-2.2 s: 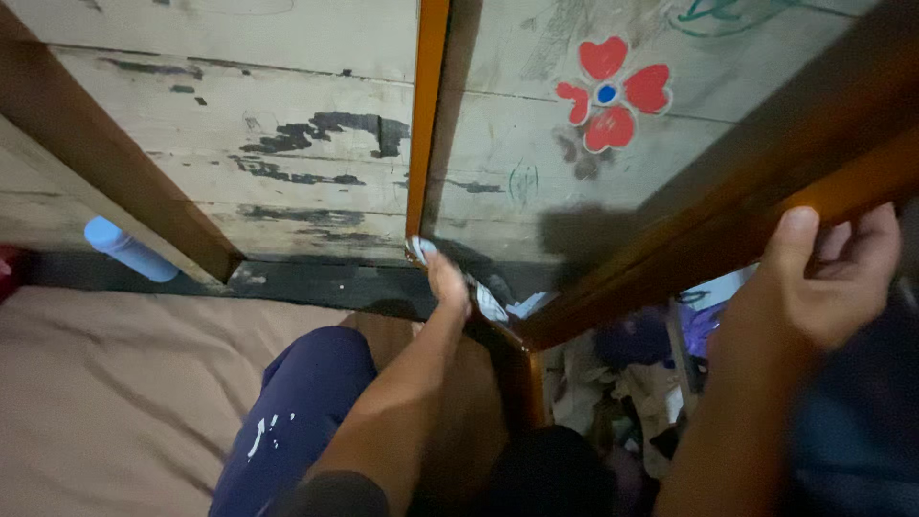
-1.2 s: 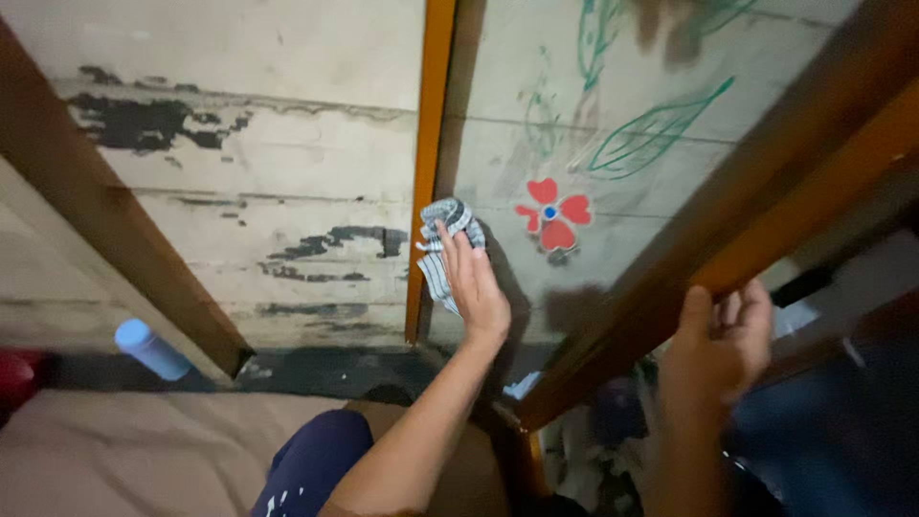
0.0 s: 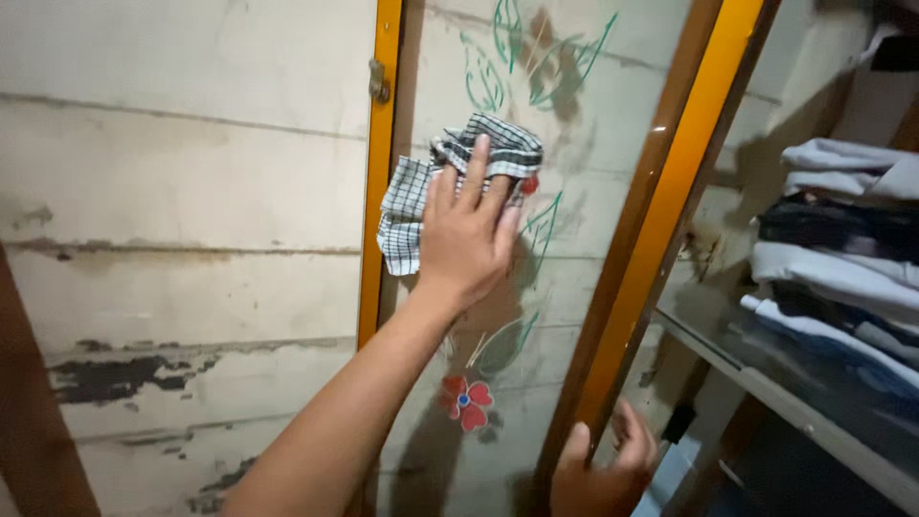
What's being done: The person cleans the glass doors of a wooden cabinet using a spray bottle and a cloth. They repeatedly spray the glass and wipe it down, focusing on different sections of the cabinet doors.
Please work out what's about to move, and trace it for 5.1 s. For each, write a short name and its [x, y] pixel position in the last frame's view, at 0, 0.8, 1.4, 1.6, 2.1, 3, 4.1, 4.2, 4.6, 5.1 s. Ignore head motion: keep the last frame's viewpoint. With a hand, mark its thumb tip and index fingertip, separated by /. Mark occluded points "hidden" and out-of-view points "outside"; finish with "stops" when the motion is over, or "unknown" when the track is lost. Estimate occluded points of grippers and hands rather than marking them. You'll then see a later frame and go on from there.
black and white checkered cloth: [452, 184] [506, 125] [443, 301] [426, 205] outside outside hidden hidden hidden hidden
left hand: [518, 216]/[508, 175] [532, 172]/[547, 84] [364, 145]/[354, 126] [356, 151]/[346, 139] [362, 41]/[345, 35] outside unknown
right hand: [586, 427]/[627, 403] [594, 153]/[611, 101] [421, 302]/[396, 278] [422, 204]/[394, 181] outside outside unknown

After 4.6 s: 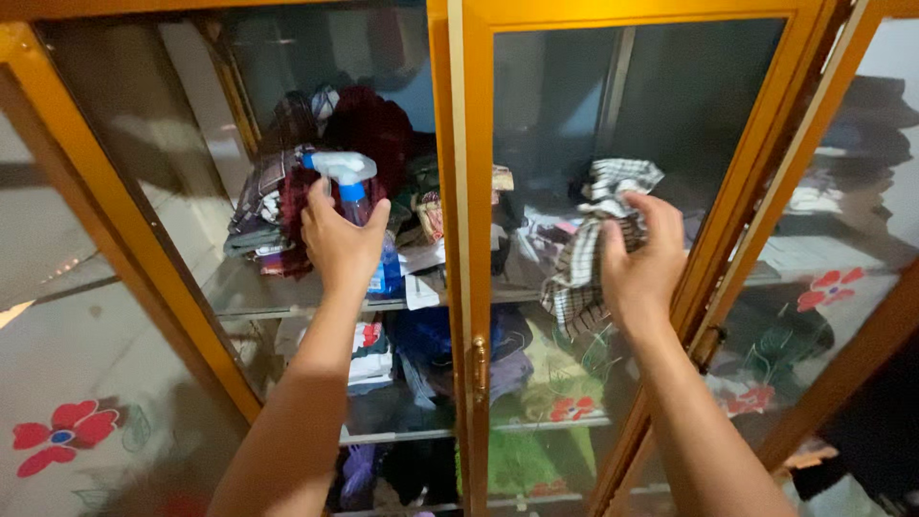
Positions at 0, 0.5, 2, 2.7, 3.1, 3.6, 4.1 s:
black and white checkered cloth: [596, 241] [607, 236] [584, 172] [607, 159] [561, 140] [491, 86] [492, 77]
spray bottle of blue glass cleaner: [365, 233] [364, 231] [398, 225] [366, 239] [373, 240] [364, 238] [364, 238]
glass cabinet door with orange frame and brass handle: [589, 287] [593, 287] [577, 269] stops
left hand: [381, 203]/[320, 178] [361, 196]/[318, 177] [406, 159]/[406, 151] [371, 185]/[378, 183] [387, 194]/[369, 166] [436, 74]/[388, 38] [453, 46]/[431, 70]
right hand: [609, 226]/[627, 200] [615, 229]/[615, 206] [586, 166]/[582, 152] [610, 184]/[613, 149] [553, 154]/[567, 113] [504, 110]/[502, 72] [511, 103]/[494, 72]

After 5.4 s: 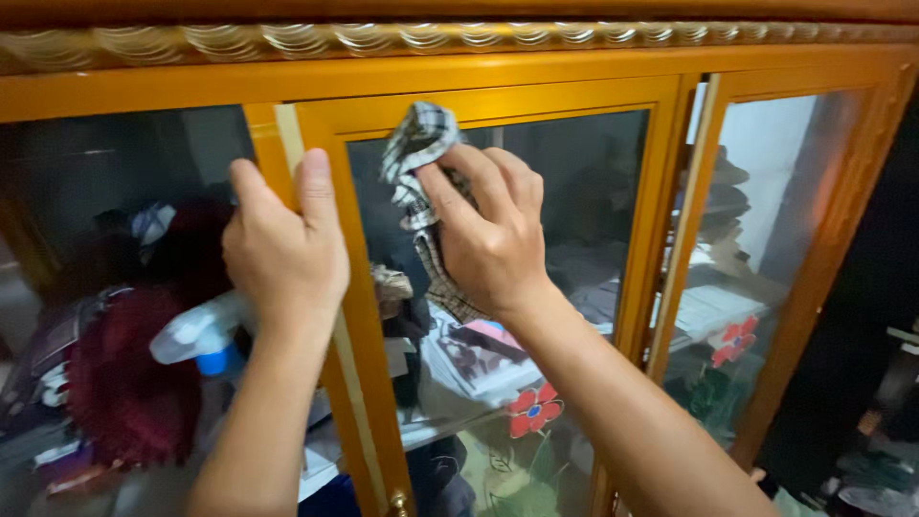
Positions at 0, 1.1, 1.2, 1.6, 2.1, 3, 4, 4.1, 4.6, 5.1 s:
black and white checkered cloth: [427, 187] [398, 429] [400, 347] [410, 404] [485, 367] [615, 257] [401, 209] [392, 209] [400, 209] [389, 182]
left hand: [318, 151]/[275, 174] [320, 154]/[278, 176] [322, 154]/[277, 174] [331, 153]/[272, 147] [316, 167]/[287, 161] [322, 165]/[283, 167] [316, 159]/[284, 173] [316, 156]/[286, 174] [316, 158]/[293, 186] [366, 216]/[324, 156]
right hand: [460, 193]/[450, 173] [420, 444]/[384, 432] [443, 376]/[403, 356] [415, 450]/[404, 421] [488, 405]/[493, 365] [592, 275]/[625, 238] [418, 255]/[410, 220] [407, 259]/[394, 226] [425, 229]/[400, 198] [401, 228]/[401, 182]

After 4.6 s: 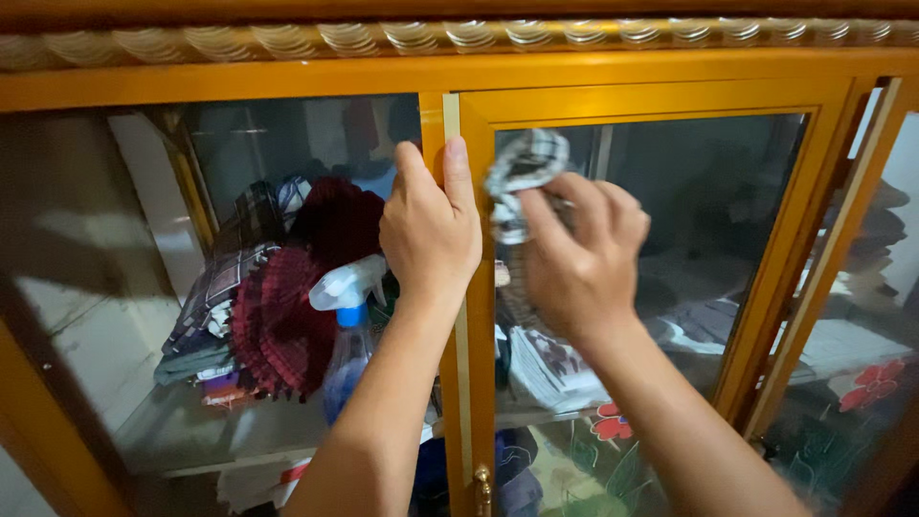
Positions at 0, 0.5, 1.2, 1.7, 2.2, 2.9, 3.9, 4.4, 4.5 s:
black and white checkered cloth: [524, 194] [518, 167] [699, 199] [766, 185] [774, 220] [775, 180] [676, 200] [557, 190] [551, 196]
left hand: [458, 142]/[430, 166] [504, 195]/[476, 139] [736, 227]/[732, 151] [795, 201]/[789, 137] [797, 245]/[808, 197] [791, 203]/[791, 161] [688, 223]/[708, 164] [571, 192]/[564, 122] [565, 205]/[555, 138]
right hand: [543, 215]/[527, 184] [522, 212]/[531, 169] [868, 174]/[915, 111] [861, 177]/[904, 112] [879, 176]/[904, 112] [848, 177]/[900, 114] [833, 190]/[911, 114] [811, 186]/[825, 176] [813, 189]/[809, 192]

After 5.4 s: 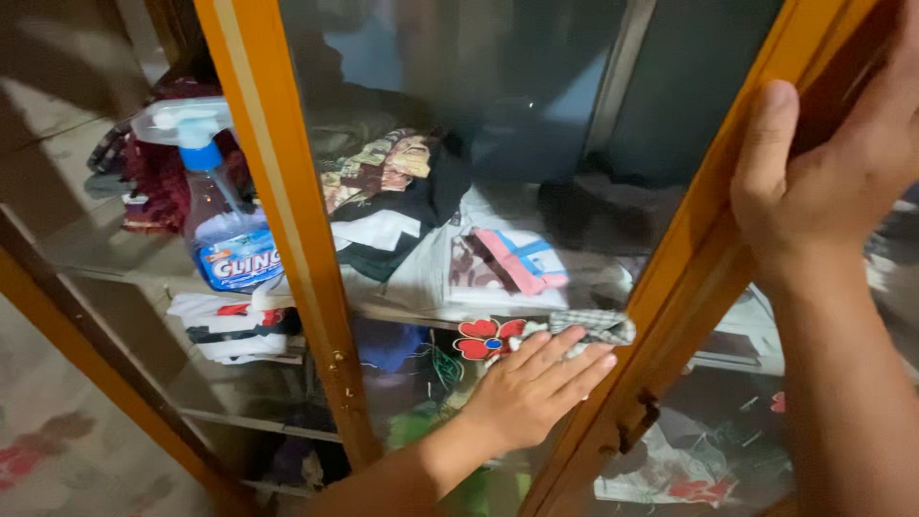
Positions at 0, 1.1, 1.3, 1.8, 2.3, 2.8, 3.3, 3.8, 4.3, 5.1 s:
black and white checkered cloth: [574, 337] [607, 190] [536, 114] [221, 62] [246, 106] [293, 44] [325, 44] [587, 38] [639, 174] [395, 328]
left hand: [578, 394]/[606, 356] [276, 238]/[200, 179] [283, 234]/[244, 181] [279, 235]/[253, 193] [284, 236]/[255, 183] [312, 237]/[271, 182] [320, 238]/[284, 195] [291, 167]/[265, 97] [284, 157]/[278, 98] [314, 147]/[298, 84]
right hand: [790, 128]/[885, 47] [575, 219]/[629, 162] [501, 145]/[543, 61] [275, 112]/[192, 44] [275, 157]/[225, 86] [306, 106]/[268, 1] [366, 108]/[324, 19] [583, 92]/outside [626, 207]/[666, 138] [396, 356]/[392, 323]

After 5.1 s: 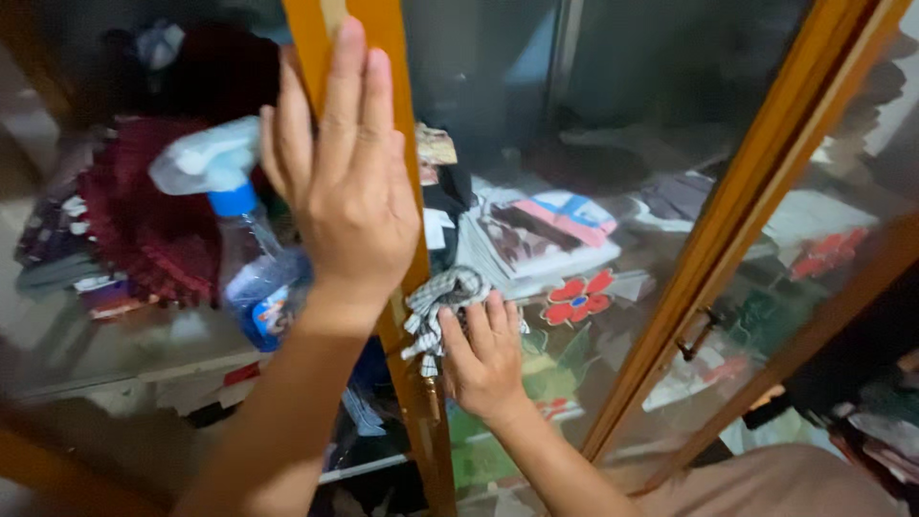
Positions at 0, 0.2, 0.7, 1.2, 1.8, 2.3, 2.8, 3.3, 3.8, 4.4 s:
black and white checkered cloth: [452, 313] [549, 296] [632, 271] [618, 256] [572, 124] outside [573, 278] outside outside outside
glass cabinet door with orange frame and brass handle: [553, 237] [553, 237] [553, 237] [553, 237] [553, 237] [529, 236] [536, 271] [705, 346] outside [813, 310]
left hand: [393, 121]/[381, 43] [375, 157]/[359, 81] [405, 325]/[389, 277] [403, 324]/[392, 275] [403, 322]/[389, 274] [396, 369]/[356, 331] [419, 417]/[378, 390] outside outside [731, 199]/[734, 158]
right hand: [457, 342]/[453, 308] [525, 326]/[551, 289] [603, 290]/[648, 253] [591, 277]/[629, 240] [542, 193]/[565, 121] [612, 93]/outside [576, 273]/[590, 217] outside outside outside

